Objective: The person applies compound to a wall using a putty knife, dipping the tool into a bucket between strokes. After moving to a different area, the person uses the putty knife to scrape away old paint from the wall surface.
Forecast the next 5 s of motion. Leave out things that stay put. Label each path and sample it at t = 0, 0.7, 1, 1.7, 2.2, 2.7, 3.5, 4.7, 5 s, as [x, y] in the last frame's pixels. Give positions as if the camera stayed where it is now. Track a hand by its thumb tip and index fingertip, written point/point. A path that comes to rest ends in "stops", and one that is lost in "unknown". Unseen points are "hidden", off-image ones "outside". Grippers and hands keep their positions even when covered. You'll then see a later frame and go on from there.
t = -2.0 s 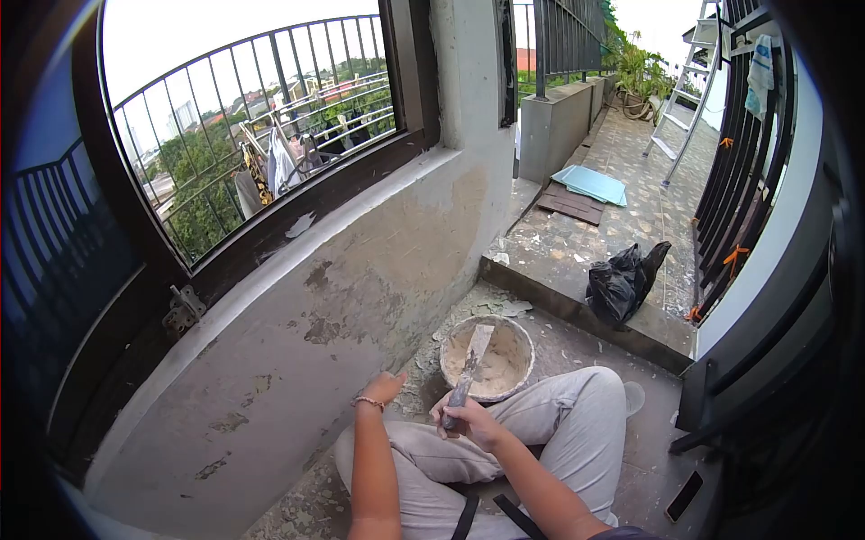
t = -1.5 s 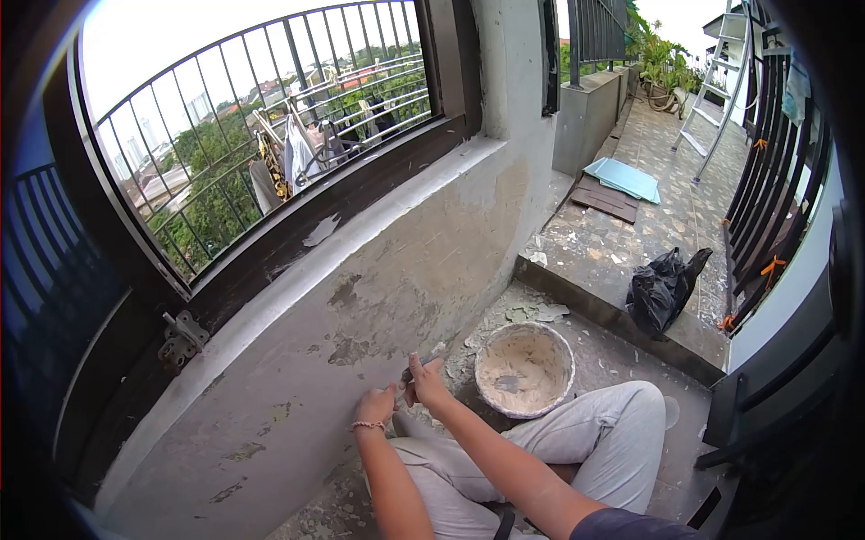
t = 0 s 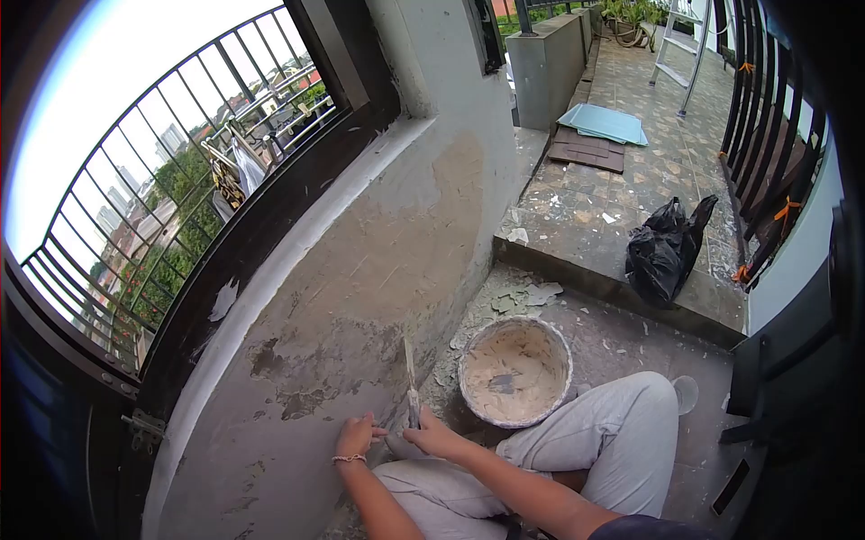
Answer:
putty knife with grey handle: [412, 386] [428, 394] [413, 333] [421, 328] [401, 390] [393, 349] [394, 334] [393, 378] [414, 370]
right hand: [402, 430]/[417, 414] [411, 442]/[436, 417] [396, 382]/[424, 356] [403, 372]/[426, 352] [404, 430]/[419, 408] [393, 386]/[411, 357] [395, 381]/[415, 350] [398, 420]/[413, 393] [410, 413]/[428, 388]

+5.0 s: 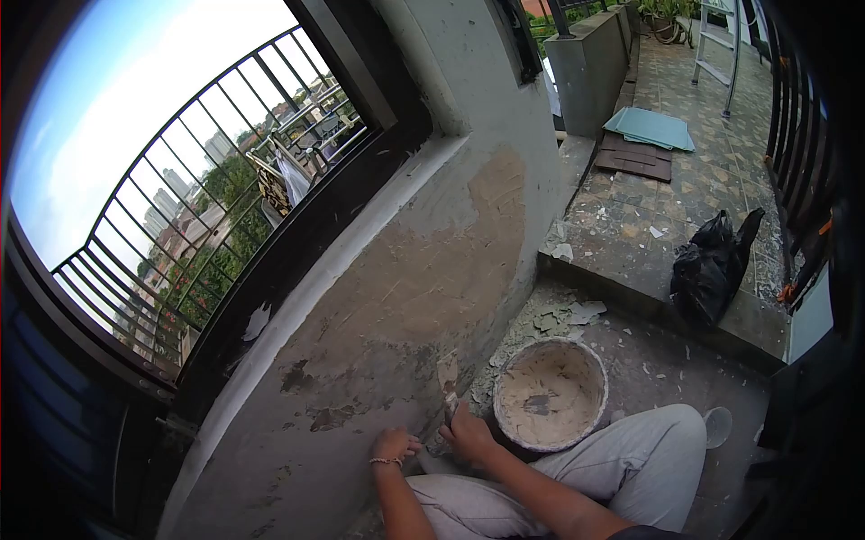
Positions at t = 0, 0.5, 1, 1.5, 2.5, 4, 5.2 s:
putty knife with grey handle: [449, 387] [417, 374] [434, 385] [410, 377] [417, 391] [465, 401] [403, 363]
left hand: [403, 428]/[415, 442] [403, 429]/[416, 443] [405, 425]/[418, 438] [418, 437]/[414, 436] [415, 427]/[410, 435] stops
right hand: [440, 430]/[461, 406] [419, 411]/[436, 386] [433, 423]/[453, 404] [419, 410]/[431, 393] [429, 425]/[436, 410] [470, 433]/[473, 413] [388, 384]/[403, 366]

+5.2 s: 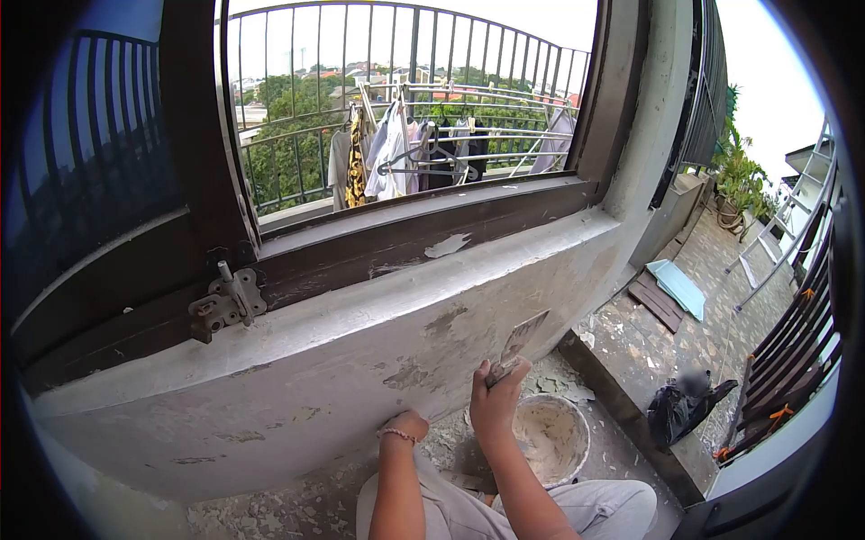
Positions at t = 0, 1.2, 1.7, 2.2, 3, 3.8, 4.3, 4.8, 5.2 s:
putty knife with grey handle: [508, 356] [492, 340] [475, 355] [477, 395] [474, 350] [487, 334] [478, 391] [461, 378] [494, 377]
left hand: [423, 420]/[409, 429] [422, 423]/[412, 426] [427, 418]/[414, 418] [426, 418]/[418, 421] [434, 421]/[429, 421] stops
right hand: [479, 369]/[506, 359] [478, 374]/[505, 360] [461, 388]/[487, 375] [476, 433]/[498, 419] [458, 379]/[488, 362] [471, 367]/[500, 349] [464, 420]/[491, 402] [454, 412]/[474, 392] [477, 409]/[501, 395]

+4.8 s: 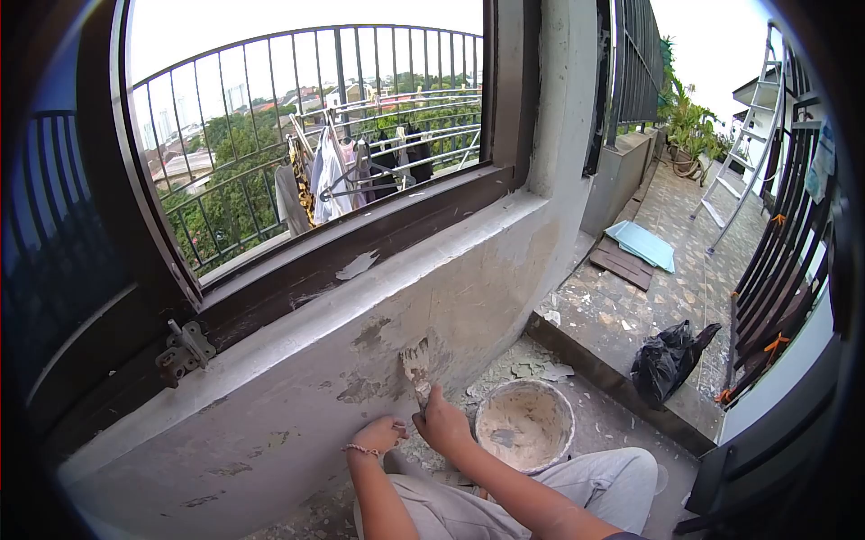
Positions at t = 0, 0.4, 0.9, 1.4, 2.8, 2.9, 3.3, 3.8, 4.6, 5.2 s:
putty knife with grey handle: [420, 382] [450, 375] [426, 376] [415, 348] [614, 403] [631, 401] [555, 370] [553, 449] [581, 388] [536, 430]
left hand: [397, 429]/[401, 424] [398, 430]/[401, 425] [398, 431]/[404, 427] [399, 431]/[403, 427] [404, 400]/[402, 429] [404, 396]/[404, 427] [405, 398]/[404, 428] [406, 402]/[405, 427] [313, 437]/[301, 414] [238, 474]/[217, 496]
right hand: [421, 415]/[436, 392] [440, 408]/[462, 391] [419, 414]/[446, 385] [412, 386]/[436, 358] [603, 408]/[600, 413] [620, 398]/[615, 403] [571, 400]/[569, 405] [563, 460]/[560, 457] [578, 396]/[579, 405] [547, 444]/[552, 435]

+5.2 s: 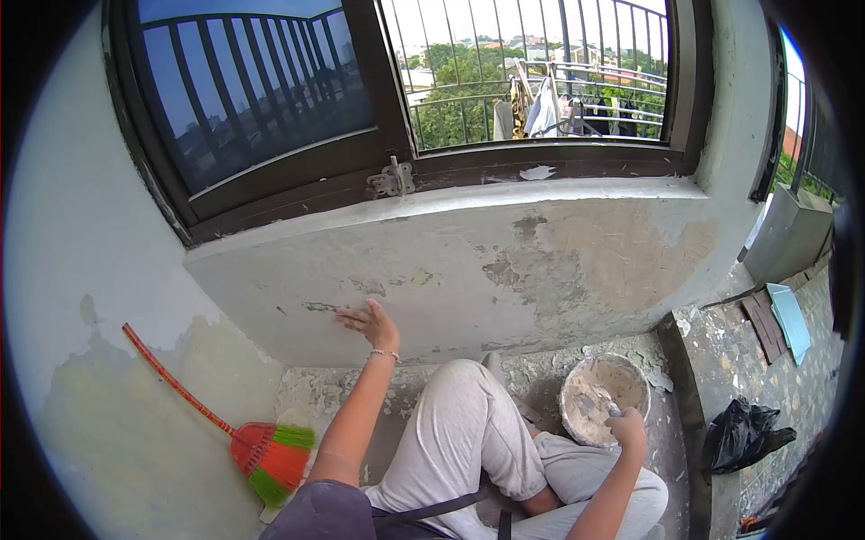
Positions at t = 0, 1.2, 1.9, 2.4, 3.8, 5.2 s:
putty knife with grey handle: [610, 406] [593, 410] [607, 395] [595, 391] [767, 442] [673, 352]
left hand: [370, 297]/[338, 310] [388, 371]/[388, 355] [417, 370]/[423, 358] [472, 374]/[480, 362] [380, 354]/[394, 343] [574, 130]/[534, 137]
right hand: [609, 424]/[618, 422] [604, 400]/[589, 416] [620, 403]/[601, 407] [597, 399]/[593, 416] [733, 469]/[738, 452] [641, 368]/[662, 366]

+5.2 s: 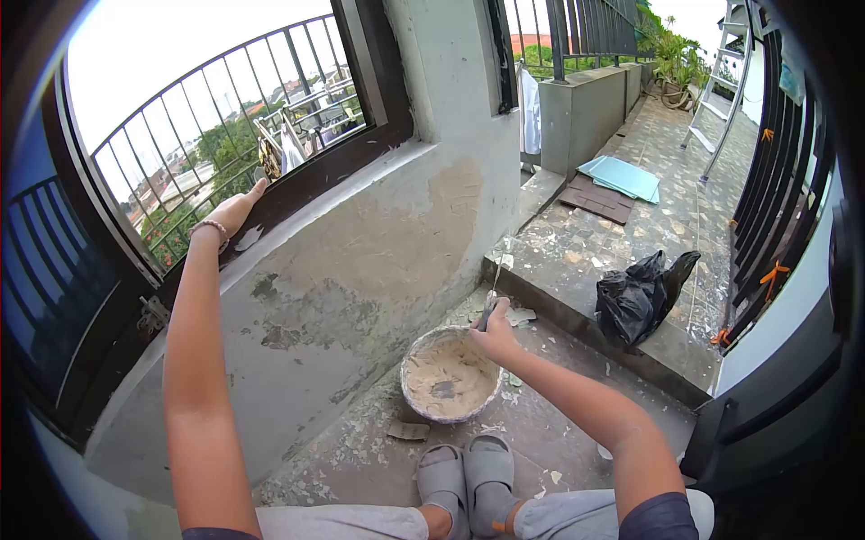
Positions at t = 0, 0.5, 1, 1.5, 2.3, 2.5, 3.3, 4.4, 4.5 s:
putty knife with grey handle: [492, 294] [520, 262] [441, 276] [440, 276] [442, 274] [435, 272] [427, 294] [447, 303] [449, 297]
left hand: [261, 180]/[245, 203] [246, 209]/[261, 189] [272, 180]/[259, 193] [272, 181]/[262, 180] [314, 206]/[304, 196] [315, 202]/[303, 198] [323, 198]/[308, 197] [327, 206]/[313, 203] [331, 207]/[317, 204]
right hand: [471, 329]/[491, 313] [503, 287]/[528, 262] [442, 299]/[455, 289] [439, 296]/[451, 290] [439, 300]/[450, 294] [431, 296]/[443, 291] [426, 318]/[438, 314] [439, 325]/[452, 323] [442, 320]/[455, 318]

